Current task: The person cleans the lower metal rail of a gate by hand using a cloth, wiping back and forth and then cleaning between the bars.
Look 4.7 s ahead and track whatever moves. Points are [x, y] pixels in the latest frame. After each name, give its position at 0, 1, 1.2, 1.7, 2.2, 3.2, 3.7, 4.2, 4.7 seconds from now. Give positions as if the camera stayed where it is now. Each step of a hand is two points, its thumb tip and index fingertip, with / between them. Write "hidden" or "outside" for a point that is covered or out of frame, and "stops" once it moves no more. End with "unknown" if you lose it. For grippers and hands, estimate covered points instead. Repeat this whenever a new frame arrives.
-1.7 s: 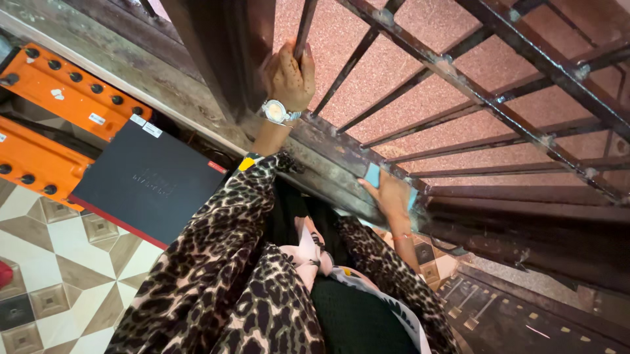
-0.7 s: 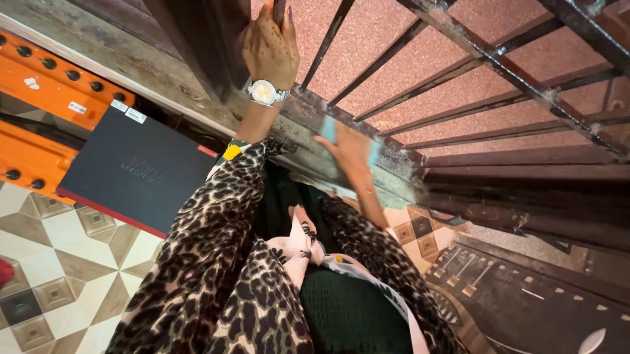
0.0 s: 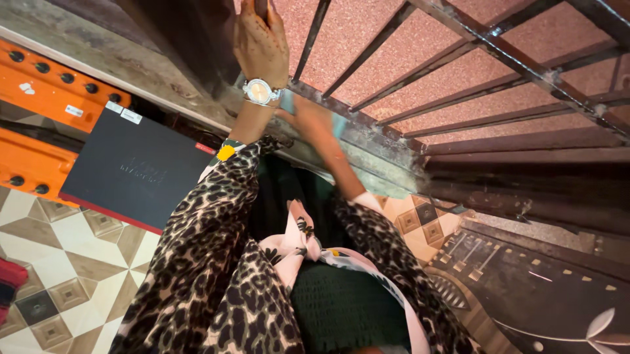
light blue cleaning cloth: [313, 113] [360, 139] [303, 110] [319, 124] [340, 133] [356, 141] [295, 111] [328, 128] [291, 102]
left hand: [271, 7]/outside [275, 20]/[267, 10] [275, 17]/[273, 12] [266, 11]/outside [264, 15]/outside [269, 11]/outside [269, 11]/[263, 7] [269, 8]/[260, 2] [267, 4]/outside
right hand: [277, 113]/[295, 101] [332, 136]/[346, 129] [270, 109]/[282, 91] [286, 129]/[301, 102] [306, 130]/[323, 120] [322, 147]/[343, 119] [257, 107]/[266, 101] [297, 129]/[314, 103] [245, 103]/[251, 96]

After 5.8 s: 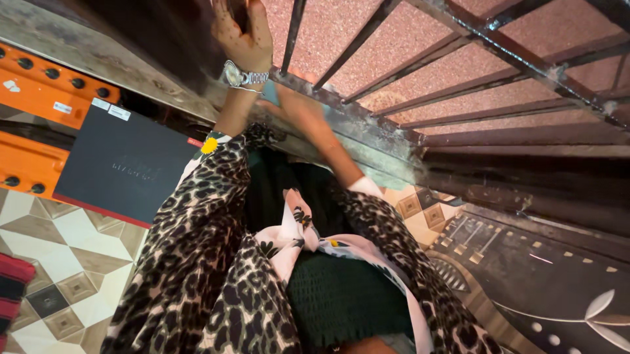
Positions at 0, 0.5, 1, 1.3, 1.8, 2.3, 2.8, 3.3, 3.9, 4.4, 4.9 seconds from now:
light blue cleaning cloth: [294, 99] [343, 122] [355, 127] [294, 102] [370, 135] [318, 110] [335, 120] [367, 133] [301, 102] [385, 143] [290, 88]
left hand: outside [262, 3]/[251, 3] [259, 1]/outside [262, 5]/outside outside outside outside outside outside outside outside
right hand: [263, 108]/[273, 88] [309, 123]/[327, 102] [318, 133]/[345, 92] [253, 108]/[265, 94] [334, 141]/[364, 115] [273, 114]/[305, 77] [295, 136]/[318, 95] [319, 130]/[351, 112] [261, 118]/[275, 72] [349, 139]/[376, 120] [243, 94]/[252, 79]

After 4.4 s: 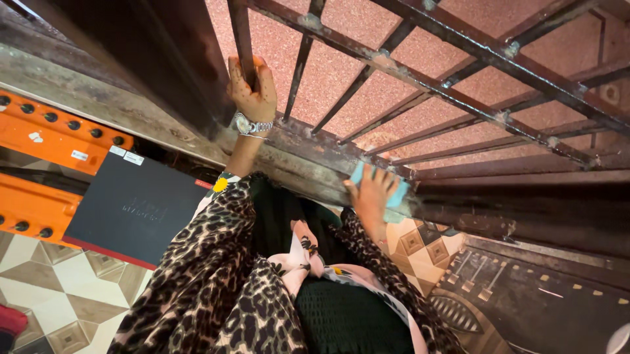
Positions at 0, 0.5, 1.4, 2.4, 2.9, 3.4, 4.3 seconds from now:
light blue cleaning cloth: [379, 184] [289, 139] [331, 159] [375, 178] [291, 129] [372, 181] [293, 149]
left hand: [262, 64]/[256, 61] [258, 62]/[251, 56] [258, 61]/[248, 56] [260, 63]/[243, 53] [261, 63]/[250, 59] [259, 68]/[239, 53] [263, 67]/[252, 63]
right hand: [345, 181]/[369, 164] [248, 146]/[256, 133] [294, 170]/[313, 139] [342, 179]/[361, 170] [252, 143]/[258, 130] [339, 179]/[355, 161] [264, 156]/[278, 133]

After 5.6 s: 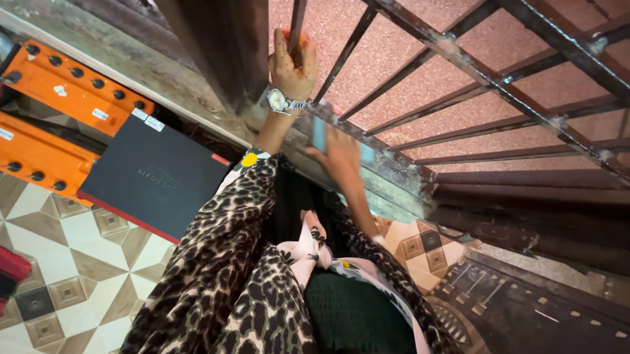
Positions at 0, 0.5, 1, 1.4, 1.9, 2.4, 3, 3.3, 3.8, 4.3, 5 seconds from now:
light blue cleaning cloth: [342, 143] [384, 168] [313, 130] [373, 165] [341, 154] [320, 131] [407, 185] [379, 160] [327, 130] [401, 175] [358, 156]
left hand: [310, 40]/[294, 30] [312, 39]/[301, 37] [305, 40]/[294, 32] [308, 41]/[292, 28] [308, 43]/[294, 32] [309, 41]/[298, 33] [315, 39]/[303, 32] [313, 36]/[302, 29] [311, 38]/[304, 33] [313, 34]/[307, 35] [309, 48]/[287, 30]
right hand: [306, 151]/[329, 119] [343, 173]/[376, 149] [275, 129]/[282, 115] [339, 162]/[362, 143] [301, 172]/[327, 129] [278, 130]/[290, 111] [373, 180]/[405, 164] [338, 154]/[361, 151] [292, 144]/[310, 108] [366, 162]/[387, 155] [322, 172]/[344, 134]

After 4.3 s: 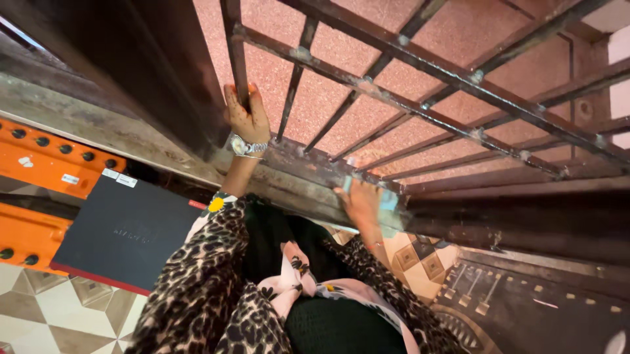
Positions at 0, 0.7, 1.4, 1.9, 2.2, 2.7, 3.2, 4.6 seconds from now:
light blue cleaning cloth: [370, 194] [325, 184] [317, 178] [321, 179] [379, 207] [289, 165] [350, 196] [379, 207]
left hand: [253, 85]/[248, 87] [254, 97]/[230, 85] [260, 98]/[234, 89] [258, 93]/[235, 82] [257, 94]/[242, 85] [255, 94]/[235, 88] [254, 95]/[231, 89] [256, 95]/[246, 93]
right hand: [335, 188]/[354, 177] [293, 206]/[308, 166] [278, 199]/[299, 158] [283, 197]/[302, 162] [342, 208]/[373, 184] [254, 185]/[258, 156] [312, 211]/[337, 176] [346, 202]/[374, 185]

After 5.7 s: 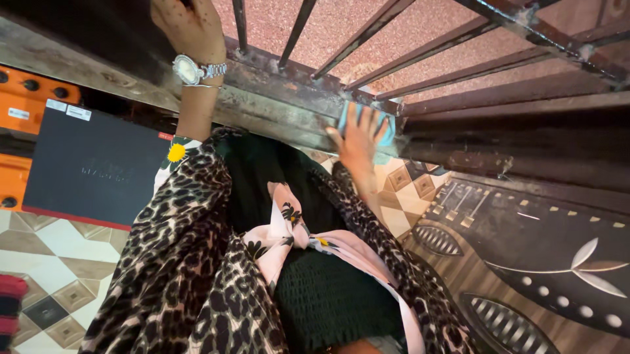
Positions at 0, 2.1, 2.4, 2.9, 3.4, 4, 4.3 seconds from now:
light blue cleaning cloth: [367, 123] [259, 89] [349, 120] [280, 98] [312, 107] [285, 95] [250, 83]
right hand: [324, 128]/[351, 100] [225, 126]/[229, 77] [310, 129]/[343, 100] [237, 128]/[262, 78] [272, 126]/[301, 86] [246, 127]/[267, 77] [215, 119]/[218, 81]

